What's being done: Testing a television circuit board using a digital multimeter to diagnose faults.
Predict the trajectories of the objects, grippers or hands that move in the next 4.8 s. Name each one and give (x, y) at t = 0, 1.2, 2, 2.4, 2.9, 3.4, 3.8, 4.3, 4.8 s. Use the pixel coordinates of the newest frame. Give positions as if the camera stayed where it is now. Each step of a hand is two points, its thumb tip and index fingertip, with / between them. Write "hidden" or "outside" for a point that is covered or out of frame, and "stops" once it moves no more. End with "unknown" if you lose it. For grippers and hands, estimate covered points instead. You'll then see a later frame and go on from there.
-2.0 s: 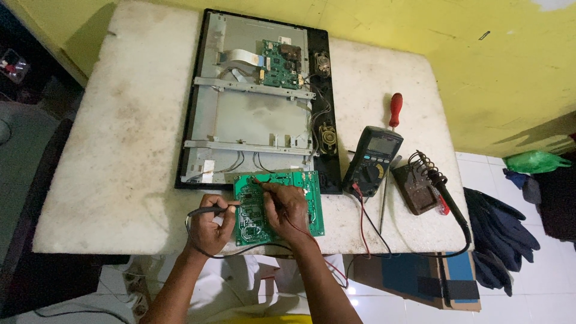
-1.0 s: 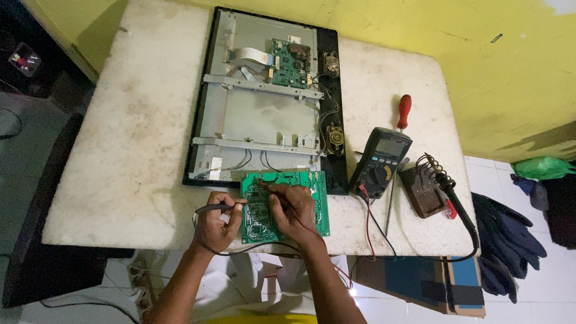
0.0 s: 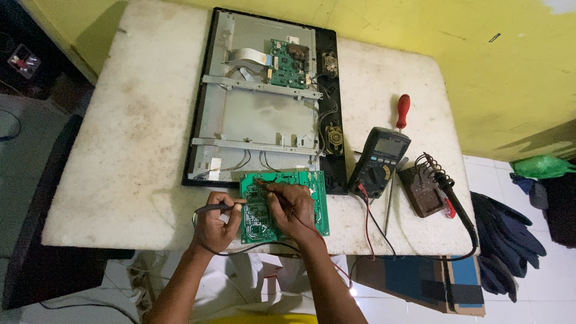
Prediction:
black multimeter probe: (218, 206) (217, 206) (218, 207) (217, 207) (220, 206) (221, 206) (207, 200) (213, 188) (224, 180)
red multimeter probe: (271, 191) (271, 192) (286, 207) (281, 205) (288, 179) (288, 181) (272, 218) (266, 219) (264, 218)
left hand: (238, 205)/(232, 205) (238, 206)/(231, 204) (237, 207)/(232, 206) (240, 207)/(233, 206) (239, 206)/(233, 205) (240, 205)/(234, 204) (229, 199)/(223, 199) (235, 189)/(227, 186) (245, 179)/(240, 177)
right hand: (271, 194)/(267, 187) (270, 195)/(266, 189) (287, 209)/(288, 205) (281, 210)/(282, 205) (278, 184)/(282, 172) (281, 182)/(290, 178) (273, 226)/(270, 218) (269, 228)/(261, 219) (269, 230)/(261, 217)

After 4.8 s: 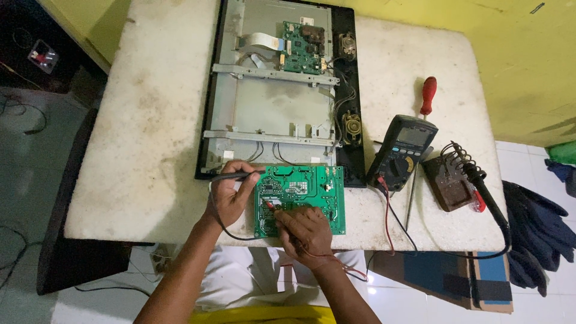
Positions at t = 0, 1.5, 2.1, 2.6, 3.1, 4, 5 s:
black multimeter probe: (236, 176) (232, 202) (230, 204) (231, 207) (230, 208) (229, 209) (228, 223)
left hand: (257, 174)/(252, 172) (248, 196)/(250, 191) (247, 198)/(250, 193) (247, 203)/(249, 194) (247, 202)/(253, 198) (247, 203)/(251, 197) (245, 218)/(250, 212)

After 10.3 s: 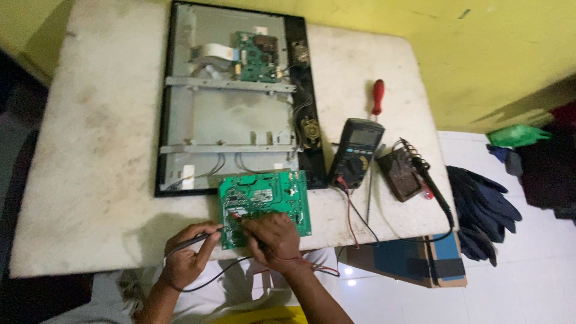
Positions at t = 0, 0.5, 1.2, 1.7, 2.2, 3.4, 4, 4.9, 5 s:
red multimeter probe: (244, 224) (243, 224) (243, 225) (244, 225) (243, 225) (244, 225) (244, 229) (265, 225) (267, 232)
right hand: (249, 231)/(243, 223) (249, 232)/(241, 225) (249, 235)/(241, 226) (250, 233)/(241, 226) (249, 234)/(241, 225) (249, 234)/(238, 222) (247, 235)/(241, 228) (266, 228)/(263, 223) (262, 232)/(263, 228)

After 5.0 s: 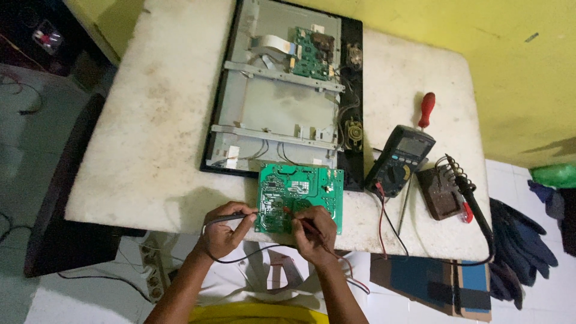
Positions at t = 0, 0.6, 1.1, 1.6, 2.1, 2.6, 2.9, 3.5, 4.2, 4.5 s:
right hand: (294, 220)/(295, 216) (287, 223)/(287, 218) (282, 222)/(283, 217) stops

